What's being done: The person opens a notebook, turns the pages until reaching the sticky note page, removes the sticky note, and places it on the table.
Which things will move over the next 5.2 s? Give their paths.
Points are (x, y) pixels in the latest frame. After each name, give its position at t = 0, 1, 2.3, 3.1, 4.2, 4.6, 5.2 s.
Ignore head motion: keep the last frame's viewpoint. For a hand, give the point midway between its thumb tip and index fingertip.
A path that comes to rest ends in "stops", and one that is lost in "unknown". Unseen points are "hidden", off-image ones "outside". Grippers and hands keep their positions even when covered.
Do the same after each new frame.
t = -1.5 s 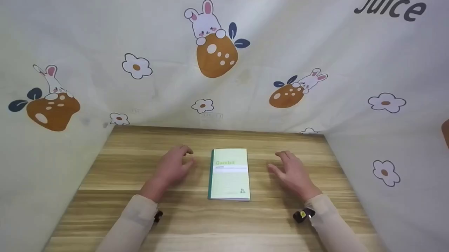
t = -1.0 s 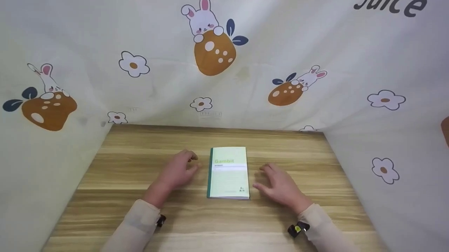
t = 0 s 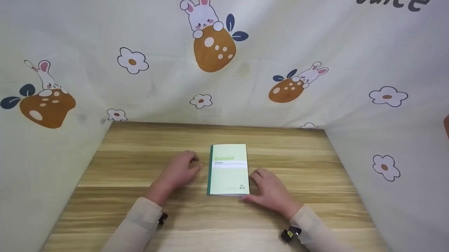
left hand: (197, 165) (208, 166) (228, 165) (230, 162) (227, 160) (218, 157) (203, 153)
right hand: (243, 189) (241, 187) (233, 180) (227, 176) (235, 176) (237, 175) (239, 177)

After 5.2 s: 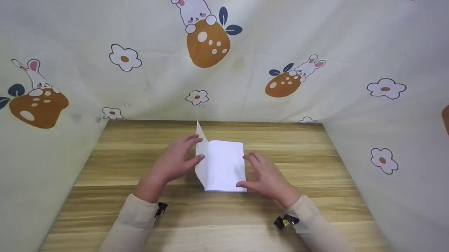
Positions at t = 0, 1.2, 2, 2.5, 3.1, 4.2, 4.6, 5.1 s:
light green notebook: (220, 165) (209, 165) stops
left hand: (200, 150) (180, 164) (187, 173) stops
right hand: (237, 173) (240, 176) (237, 181) (234, 181) (230, 179) (227, 184) stops

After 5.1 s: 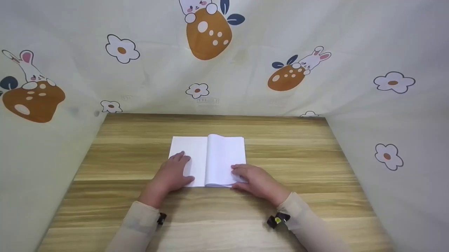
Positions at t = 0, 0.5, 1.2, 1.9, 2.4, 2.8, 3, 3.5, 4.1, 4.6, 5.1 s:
left hand: (188, 169) (188, 169) (191, 168) (223, 177) (227, 177) (227, 175) (226, 175) (225, 172) (223, 168) (219, 168) (210, 167)
right hand: (230, 181) (232, 180) (233, 177) (232, 175) (230, 174) (229, 174) (229, 173) (240, 161) (233, 165) (229, 169) (229, 170)

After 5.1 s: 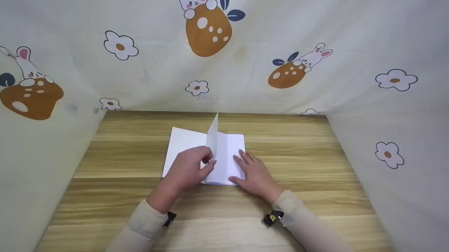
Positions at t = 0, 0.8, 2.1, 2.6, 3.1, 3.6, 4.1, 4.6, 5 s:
left hand: (209, 165) (189, 166) (162, 179) (161, 181) (164, 177) (194, 162) (197, 166) unknown

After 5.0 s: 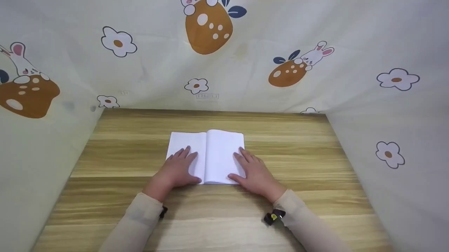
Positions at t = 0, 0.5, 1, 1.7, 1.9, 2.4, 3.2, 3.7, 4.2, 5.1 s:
right hand: (229, 166) (226, 176) (226, 179) (226, 179) (226, 179) (230, 182) (231, 177) (231, 174) (230, 173) (226, 170)

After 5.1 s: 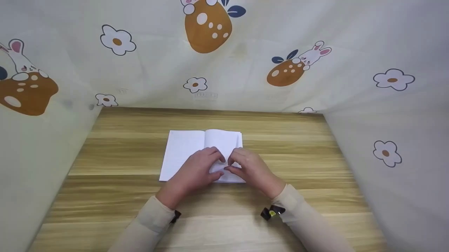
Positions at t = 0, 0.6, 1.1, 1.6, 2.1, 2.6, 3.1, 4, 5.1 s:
left hand: (220, 170) (220, 168) (218, 166) (215, 164) (208, 161) (196, 163) (178, 166) (165, 173) (156, 178)
right hand: (225, 168) (223, 166) (229, 161) (232, 160) (231, 163) stops

